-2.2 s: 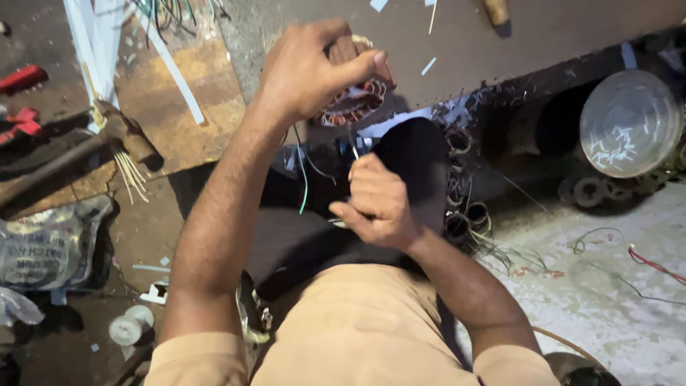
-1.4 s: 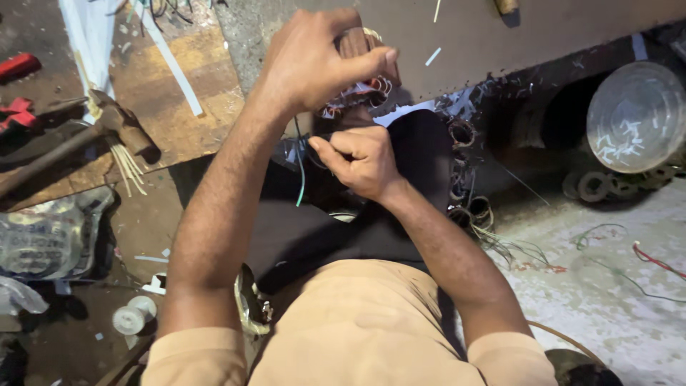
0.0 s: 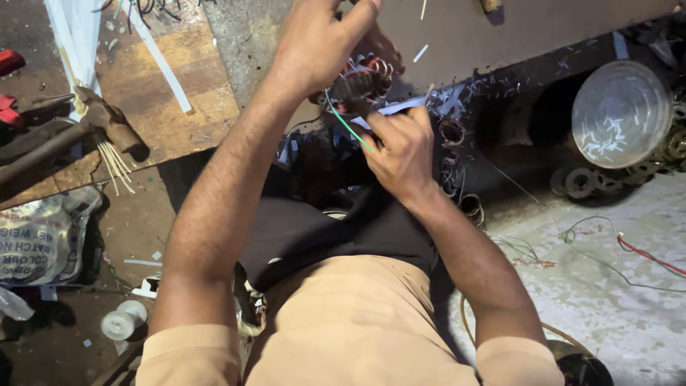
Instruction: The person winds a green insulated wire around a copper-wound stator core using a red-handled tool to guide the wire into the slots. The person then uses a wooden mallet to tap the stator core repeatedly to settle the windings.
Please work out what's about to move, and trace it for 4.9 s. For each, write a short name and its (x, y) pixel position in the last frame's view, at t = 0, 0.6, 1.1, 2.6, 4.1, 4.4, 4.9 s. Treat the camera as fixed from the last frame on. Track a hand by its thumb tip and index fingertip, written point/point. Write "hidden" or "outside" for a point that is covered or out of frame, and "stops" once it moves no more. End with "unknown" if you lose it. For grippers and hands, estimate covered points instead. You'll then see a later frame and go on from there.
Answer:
red-handled screwdriver: (427, 100) (401, 114) (375, 132) (379, 126) (405, 137) (405, 144) hidden
left hand: (372, 0)/(365, 17) outside/(376, 25) (376, 10)/(371, 37) (377, 21)/(372, 41) (377, 23)/(376, 42) (379, 23)/(376, 35) (380, 21)/(378, 35)
right hand: (357, 127)/(366, 122) (345, 151)/(348, 147) (431, 161)/(422, 185) (452, 98)/(433, 133) (439, 105)/(424, 140) (440, 114)/(426, 153) (349, 132)/(356, 102)

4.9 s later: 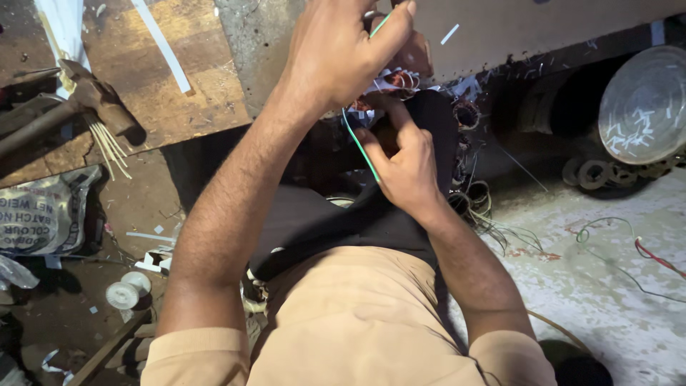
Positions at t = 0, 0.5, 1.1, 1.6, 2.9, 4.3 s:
left hand: (406, 5)/(401, 20) (409, 13)/(401, 20) (413, 13)/(403, 18) (411, 15)/(399, 11) (411, 25)/(398, 19) (405, 11)/(393, 24)
right hand: (360, 130)/(370, 96) (359, 121)/(368, 107) (358, 122)/(368, 108) (363, 117)/(371, 113) (359, 126)/(370, 112) (333, 207)/(331, 200)

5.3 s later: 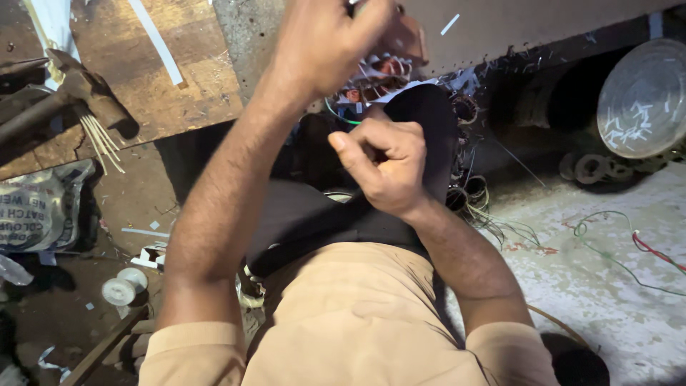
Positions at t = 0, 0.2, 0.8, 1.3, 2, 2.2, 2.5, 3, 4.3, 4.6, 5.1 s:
copper-wound stator with lead wires: (386, 59) (388, 61) (384, 60) (383, 58) (384, 52) (383, 54) (380, 55) (378, 55) (388, 61) (394, 63) (401, 71)
red-handled screwdriver: hidden hidden (369, 124) (365, 122) (363, 123) (362, 123) (361, 123) (359, 121) (362, 128) (385, 122) (386, 121)
left hand: outside/(399, 20) outside/(389, 18) outside/(382, 8) outside/(381, 17) outside/(379, 9) outside/(369, 20) outside/(377, 20) outside/(366, 13) outside/(386, 17) outside/(413, 46) (434, 2)/(407, 23)
right hand: (338, 147)/(352, 164) (324, 142)/(339, 153) (356, 177)/(368, 187) (373, 168)/(377, 185) (334, 125)/(345, 146) (331, 134)/(343, 152) (365, 171)/(364, 179) (385, 159)/(375, 176) (377, 165)/(369, 176) (379, 176)/(384, 189) (377, 165)/(383, 183)

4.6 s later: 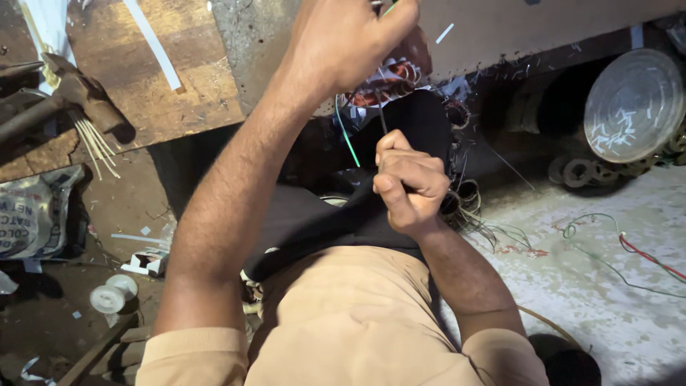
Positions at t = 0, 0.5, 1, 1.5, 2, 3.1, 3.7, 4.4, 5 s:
copper-wound stator with lead wires: (392, 64) (400, 73) (404, 75) (402, 73) (409, 75) (396, 65) (386, 55) (375, 35) (346, 33)
left hand: outside/(412, 48) (433, 5)/(405, 25) (439, 23)/(417, 13) (437, 6)/(415, 9) (452, 18)/(424, 18) (422, 5)/(405, 5) outside (382, 22)/outside (425, 63)/outside
right hand: (378, 176)/(383, 190) (376, 166)/(381, 184) (344, 122)/(365, 145) (360, 160)/(375, 176) (375, 168)/(389, 183) (337, 137)/(365, 152) (353, 134)/(380, 114) (373, 122)/(372, 116) (510, 107)/(504, 103)

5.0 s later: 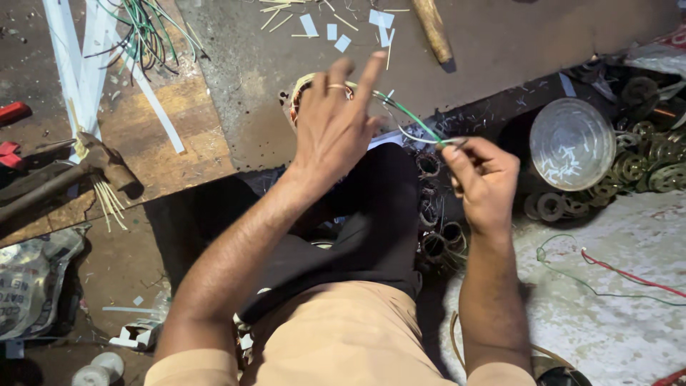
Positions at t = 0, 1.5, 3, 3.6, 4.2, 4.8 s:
copper-wound stator with lead wires: (316, 107) (323, 109) (349, 108) (362, 109) (367, 104) (466, 161)
left hand: (379, 123)/(374, 59) (391, 211)/(408, 195) (357, 67)/(359, 68) (385, 81)/(382, 76) (383, 101)/(383, 92) (328, 85)/(325, 75)
right hand: (448, 149)/(444, 147) (383, 131)/(381, 122) (506, 39)/(531, 13) (429, 83)/(417, 57) (450, 111)/(431, 103) (520, 128)/(507, 134)

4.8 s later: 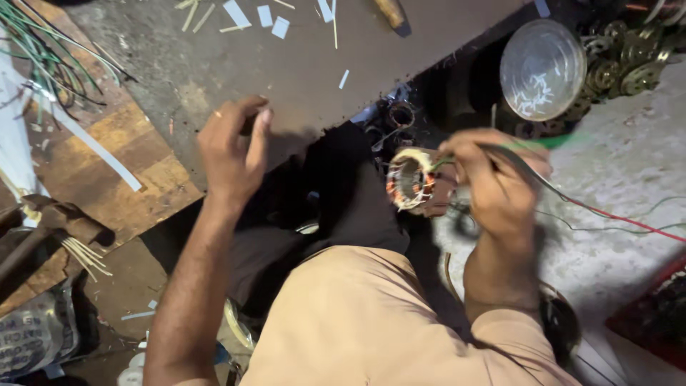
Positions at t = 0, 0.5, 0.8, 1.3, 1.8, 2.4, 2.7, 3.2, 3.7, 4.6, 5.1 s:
copper-wound stator with lead wires: (416, 180) (422, 216) hidden hidden hidden hidden hidden hidden hidden hidden hidden
wooden stick mallet: (390, 12) (390, 12) (390, 12) (390, 12) (390, 12) (390, 12) (390, 12) outside outside outside outside
left hand: (267, 112)/(262, 102) (296, 123)/(292, 119) (294, 127)/(290, 124) (292, 127)/(289, 124) (300, 126)/(294, 123) (304, 124)/(297, 121) (303, 125)/(298, 122) (302, 123)/(298, 121) (300, 125)/(296, 123) outside outside
right hand: (467, 141)/(456, 146) (428, 155)/(428, 162) (401, 152)/(408, 148) (400, 181)/(407, 179) (398, 181)/(415, 176) (482, 106)/(478, 100) (315, 90)/(323, 88) (397, 24)/outside (425, 9)/outside outside outside

